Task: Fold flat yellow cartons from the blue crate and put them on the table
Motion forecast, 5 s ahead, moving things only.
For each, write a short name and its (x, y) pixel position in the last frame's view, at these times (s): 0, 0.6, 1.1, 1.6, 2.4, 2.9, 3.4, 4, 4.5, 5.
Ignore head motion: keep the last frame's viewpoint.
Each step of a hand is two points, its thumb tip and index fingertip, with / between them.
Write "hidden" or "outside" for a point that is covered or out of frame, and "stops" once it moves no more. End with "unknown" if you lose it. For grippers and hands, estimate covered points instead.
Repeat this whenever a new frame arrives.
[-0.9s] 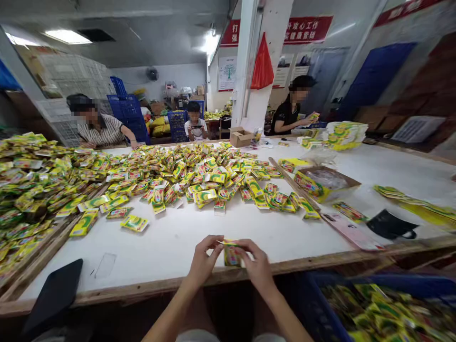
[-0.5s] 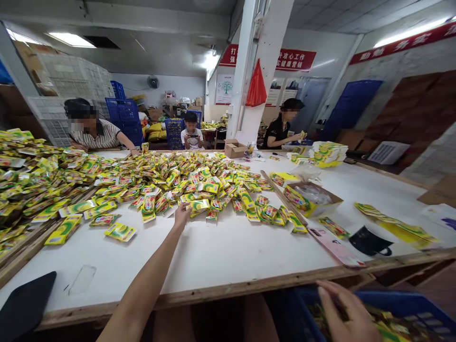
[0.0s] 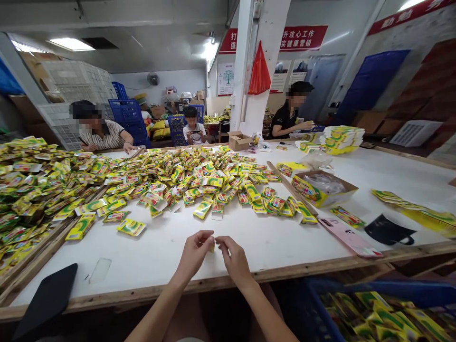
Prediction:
yellow carton: (212, 244) (212, 255) (210, 260) (209, 259) (249, 255) hidden hidden hidden hidden hidden
bunch of yellow cartons: (196, 188) (196, 188) (196, 188) (196, 188) (196, 188) (196, 188) (198, 195) (200, 230) (197, 234) (202, 234)
left hand: (214, 237)/(214, 232) (212, 247)/(206, 236) (207, 247)/(209, 241) (208, 244)/(209, 245) (197, 250)/(198, 238) (160, 184)/(160, 183) (175, 175)/(167, 170) (185, 202)/(187, 199) (195, 233)/(195, 216) (245, 253)/(240, 238)
right hand: (220, 244)/(212, 238) (217, 249)/(220, 240) (215, 241)/(212, 242) (212, 241)/(210, 245) (258, 248)/(255, 245) (252, 182)/(253, 182) (208, 170)/(213, 164) (212, 200)/(212, 194) (215, 232)/(207, 219) (255, 248)/(253, 238)

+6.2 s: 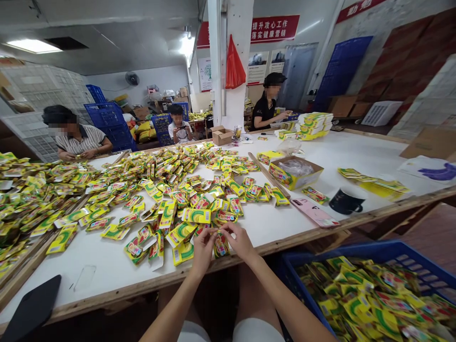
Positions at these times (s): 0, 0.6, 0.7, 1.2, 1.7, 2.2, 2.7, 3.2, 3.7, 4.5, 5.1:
yellow carton: hidden (201, 231) (203, 232) (210, 236) (216, 255) (221, 237) (224, 241) (225, 242) (224, 243) (223, 241) (224, 235)
left hand: (217, 233)/(218, 231) (198, 220)/(198, 208) (198, 219)/(200, 210) (210, 228)/(213, 227) (212, 234)/(214, 232) (213, 237)/(205, 228) (222, 235)/(221, 229) (220, 230)/(221, 231) (218, 230)/(220, 230) (220, 225)/(220, 230) (222, 242)/(220, 228)
right hand: (221, 230)/(219, 231) (260, 229)/(258, 228) (239, 231)/(236, 229) (217, 233)/(211, 225) (217, 255)/(212, 247) (221, 230)/(224, 225) (226, 230)/(225, 231) (225, 230)/(223, 229) (225, 228)/(223, 229) (225, 232)/(222, 227) (227, 237)/(226, 226)

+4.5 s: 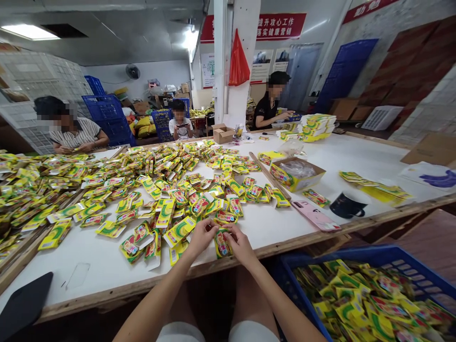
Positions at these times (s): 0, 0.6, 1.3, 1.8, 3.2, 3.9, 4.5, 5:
yellow carton: (223, 242) (224, 237) (285, 241) hidden hidden hidden hidden hidden
yellow carton: (180, 230) (180, 230) (180, 230) (185, 229) (218, 246) (220, 245) hidden hidden
yellow carton: hidden hidden hidden (204, 228) (204, 228) (204, 228) (222, 247) (216, 244)
left hand: (220, 226)/(219, 231) (222, 244)/(220, 230) (214, 238)/(212, 222) (194, 227)/(190, 224) (214, 236)/(216, 234) (210, 239)/(214, 231) (211, 252)/(219, 234) (214, 240)/(212, 231)
right hand: (225, 233)/(222, 228) (227, 239)/(226, 227) (286, 249)/(286, 238) (238, 250)/(234, 239) (219, 234)/(216, 234) (229, 236)/(225, 232) (236, 242)/(232, 231) (222, 239)/(220, 228)

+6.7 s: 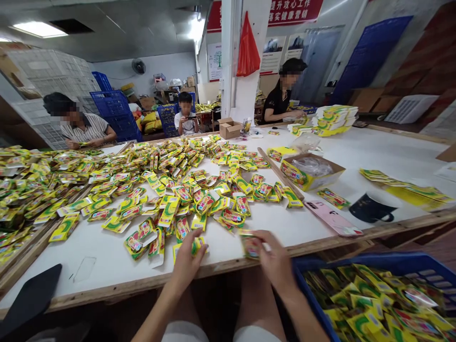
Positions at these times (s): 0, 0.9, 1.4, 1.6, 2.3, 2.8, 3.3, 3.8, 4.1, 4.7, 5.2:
yellow carton: (187, 251) (214, 242) (216, 248) (215, 246) (215, 248) (215, 249) hidden hidden hidden hidden hidden
yellow carton: hidden hidden hidden hidden hidden hidden (163, 225) (207, 235) (215, 243) (216, 247) (217, 248)
left hand: (204, 244)/(203, 230) (209, 241)/(205, 230) (213, 244)/(214, 230) (211, 242)/(215, 232) (211, 236)/(211, 232) (211, 242)/(214, 237) (176, 218)/(169, 207) (201, 231)/(197, 218) (209, 240)/(204, 228) (213, 238)/(214, 233) (213, 234)/(214, 233)
right hand: (261, 239)/(256, 235) (224, 238)/(222, 228) (220, 236)/(214, 232) (219, 232)/(215, 229) (216, 232)/(212, 232) (219, 237)/(214, 237) (340, 254)/(337, 250) (226, 241)/(225, 232) (220, 238)/(220, 229) (219, 235)/(215, 232) (219, 231)/(217, 233)

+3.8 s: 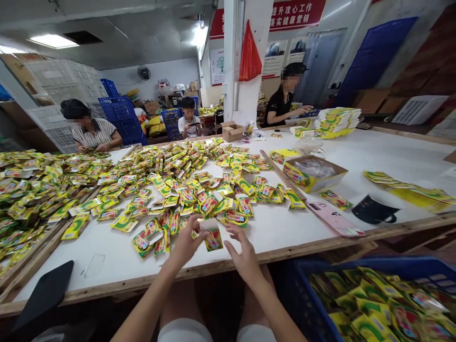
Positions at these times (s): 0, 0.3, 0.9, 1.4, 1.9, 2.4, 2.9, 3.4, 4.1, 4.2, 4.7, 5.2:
yellow carton: (212, 235) (219, 243) (220, 246) (221, 247) (272, 244) hidden hidden hidden hidden hidden hidden hidden
yellow carton: (187, 224) (187, 224) (187, 224) (187, 224) (187, 224) (191, 231) (209, 248) (205, 248) (206, 247) (205, 247) (209, 248) hidden
left hand: (206, 231)/(201, 218) (213, 239)/(208, 229) (217, 237)/(218, 233) (217, 234)/(218, 233) (199, 236)/(197, 228) (192, 232)/(180, 220) (209, 246)/(205, 232) (204, 239)/(205, 233) (204, 235)/(205, 233) (204, 235)/(205, 233) (205, 242)/(208, 235) (225, 211)/(225, 202)
right hand: (230, 240)/(229, 231) (224, 238)/(223, 229) (223, 234)/(219, 232) (223, 230)/(221, 233) (276, 240)/(273, 237) (260, 247)/(257, 244) (216, 238)/(213, 232) (212, 235)/(210, 230) (210, 231)/(207, 233) (210, 232)/(207, 234) (219, 237)/(216, 238) (314, 262)/(311, 257)

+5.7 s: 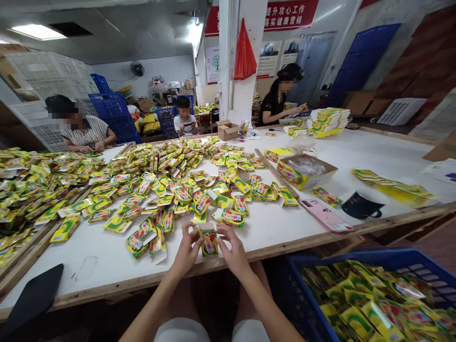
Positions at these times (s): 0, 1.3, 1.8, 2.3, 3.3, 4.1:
left hand: (204, 236)/(198, 226) (204, 239)/(208, 234) (206, 233)/(208, 233) (206, 237)/(205, 234) (204, 236)/(201, 238) (203, 242)/(198, 235)
right hand: (219, 237)/(217, 229) (210, 237)/(207, 235) (211, 230)/(209, 231) (211, 232)/(208, 234) (207, 236)/(204, 235) (205, 235)/(204, 237)

